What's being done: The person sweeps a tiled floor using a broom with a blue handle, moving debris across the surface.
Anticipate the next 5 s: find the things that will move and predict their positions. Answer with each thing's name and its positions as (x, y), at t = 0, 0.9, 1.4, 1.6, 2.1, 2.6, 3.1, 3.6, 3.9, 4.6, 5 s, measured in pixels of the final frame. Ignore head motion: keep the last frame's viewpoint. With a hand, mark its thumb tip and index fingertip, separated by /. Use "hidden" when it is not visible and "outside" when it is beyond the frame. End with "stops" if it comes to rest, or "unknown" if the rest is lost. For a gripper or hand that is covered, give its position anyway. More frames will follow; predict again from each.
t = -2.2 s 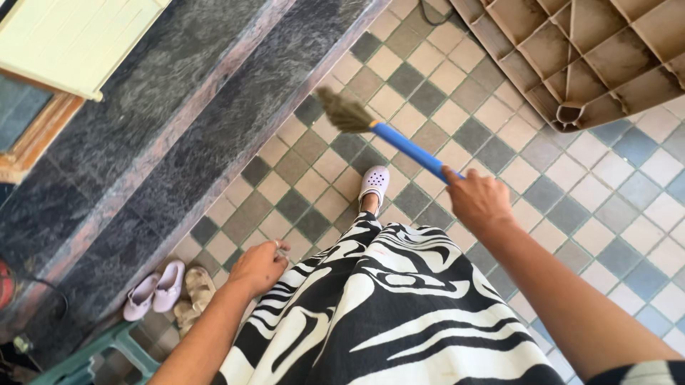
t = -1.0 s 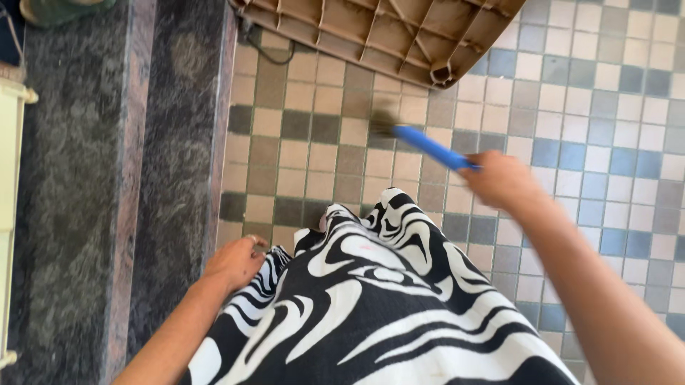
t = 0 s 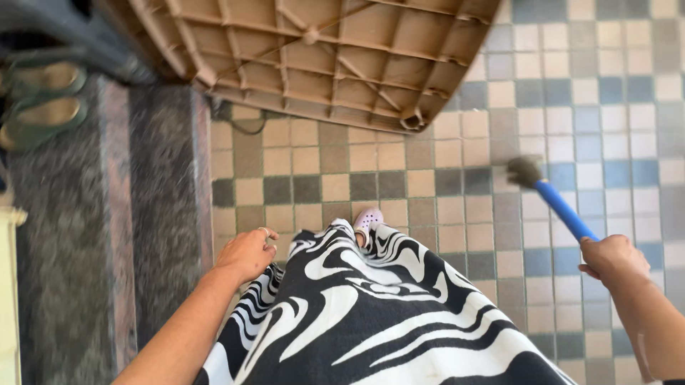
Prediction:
grass broom with blue handle: (552, 198) outside (369, 314) (442, 294) (541, 366) outside outside outside outside outside outside
left hand: (273, 249)/(274, 236) (447, 93)/(449, 93) (454, 136)/(453, 141) (451, 118)/(451, 121) (484, 141)/(480, 142) (614, 261)/(606, 258) (584, 224)/(575, 220) outside outside outside outside
right hand: (584, 243)/(590, 258) outside (358, 335)/(349, 330) (414, 307)/(408, 309) outside outside outside outside outside outside outside

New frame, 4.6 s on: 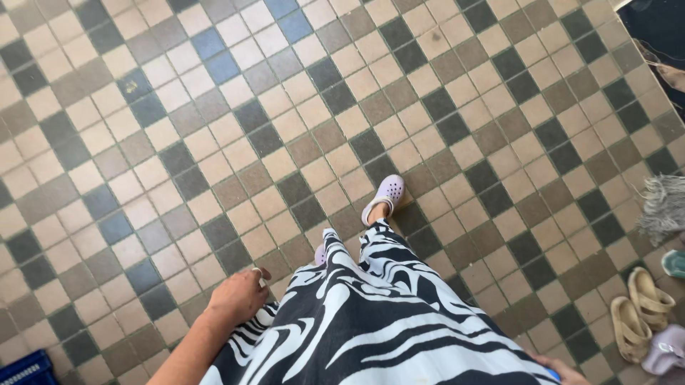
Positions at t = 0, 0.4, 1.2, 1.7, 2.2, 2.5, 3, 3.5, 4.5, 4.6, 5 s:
grass broom with blue handle: (551, 374) (490, 192) (541, 104) (593, 171) (509, 3) outside outside outside outside outside outside
left hand: (264, 289)/(266, 278) (302, 197)/(301, 189) (354, 112)/(351, 112) outside/(366, 4) outside outside outside outside outside outside outside
right hand: (521, 335)/(524, 343) (506, 218)/(508, 218) (568, 163)/(564, 168) (598, 170)/(595, 178) (522, 34)/(519, 38) outside outside/(643, 0) outside outside outside outside

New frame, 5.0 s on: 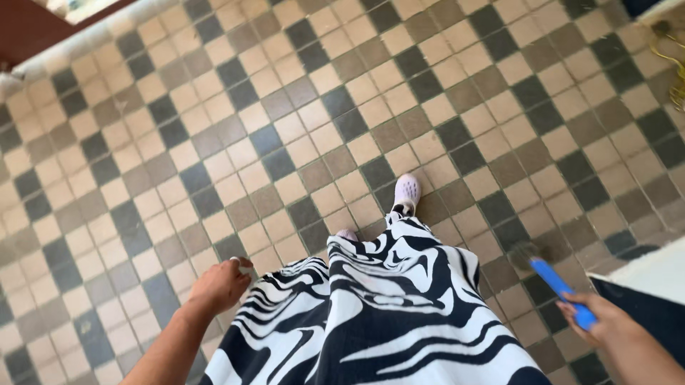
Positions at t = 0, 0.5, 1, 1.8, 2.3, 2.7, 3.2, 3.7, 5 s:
grass broom with blue handle: (545, 272) (414, 115) (466, 64) (507, 90) (304, 35) outside outside outside outside
left hand: (246, 274)/(248, 261) (310, 229)/(305, 222) (348, 192)/(340, 189) (304, 165)/(299, 165) (238, 135)/(238, 137) (194, 159)/(195, 160) (155, 85)/(160, 91) (117, 36)/(122, 46) outside
right hand: (556, 290)/(552, 300) (474, 145)/(467, 137) (536, 106)/(529, 104) (522, 100)/(526, 105) (360, 35)/(360, 33) (337, 0)/(338, 1) outside outside outside

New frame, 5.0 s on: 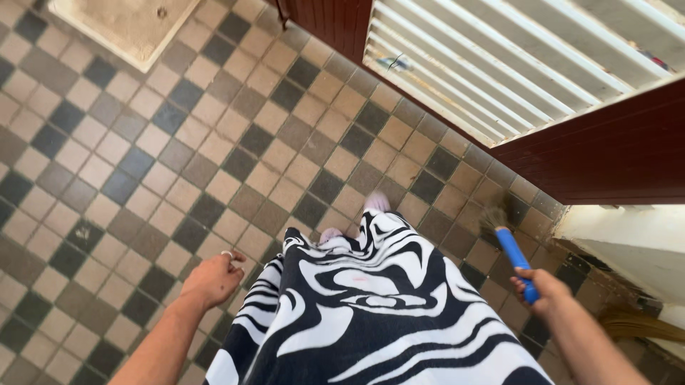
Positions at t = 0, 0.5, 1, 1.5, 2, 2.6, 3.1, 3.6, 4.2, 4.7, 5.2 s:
grass broom with blue handle: (510, 245) (461, 168) (331, 53) (324, 66) (331, 109) (68, 151) (60, 326) (52, 276) outside outside outside
left hand: (239, 271)/(240, 259) (241, 212)/(240, 204) (252, 155)/(250, 150) (243, 239)/(239, 235) (188, 289)/(186, 285) (175, 377)/(174, 371) outside (123, 370)/(131, 370) (92, 372)/(103, 373) outside outside
right hand: (515, 267)/(515, 272) (476, 181)/(481, 185) (389, 72)/(389, 61) (376, 87)/(378, 80) (358, 108)/(365, 108) (153, 140)/(159, 136) (77, 254)/(68, 249) (24, 214)/(34, 224) outside outside outside

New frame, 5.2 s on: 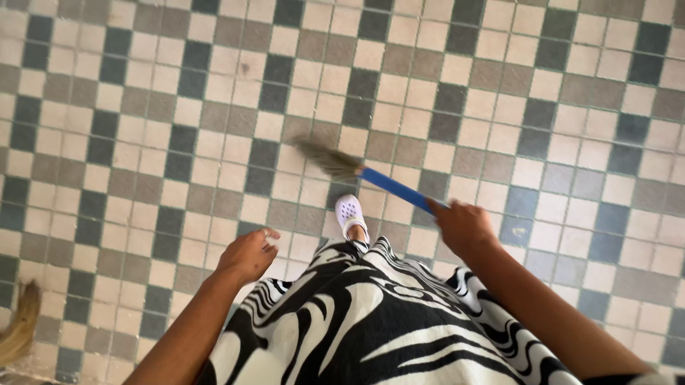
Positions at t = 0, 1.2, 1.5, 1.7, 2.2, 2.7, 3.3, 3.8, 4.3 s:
grass broom with blue handle: (378, 179) (585, 19) outside outside (508, 4) outside outside outside outside
left hand: (273, 249)/(275, 238) (305, 71)/(302, 69) (329, 55)/(325, 54) (325, 57)/(322, 55) outside/(296, 3) outside outside outside outside
right hand: (436, 220)/(428, 194) (580, 70)/(596, 75) outside outside (544, 26)/(543, 32) outside outside outside outside

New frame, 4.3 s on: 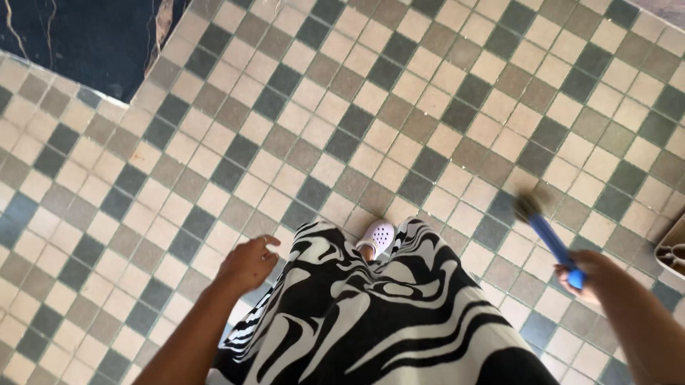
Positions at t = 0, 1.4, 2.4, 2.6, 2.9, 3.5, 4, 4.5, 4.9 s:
grass broom with blue handle: (546, 232) outside outside outside outside outside outside outside outside
left hand: (276, 257)/(276, 245) (212, 88)/(216, 88) outside outside outside outside outside outside outside
right hand: (563, 251)/(555, 262) (365, 27)/(351, 14) (588, 10)/(590, 27) outside outside outside outside outside outside

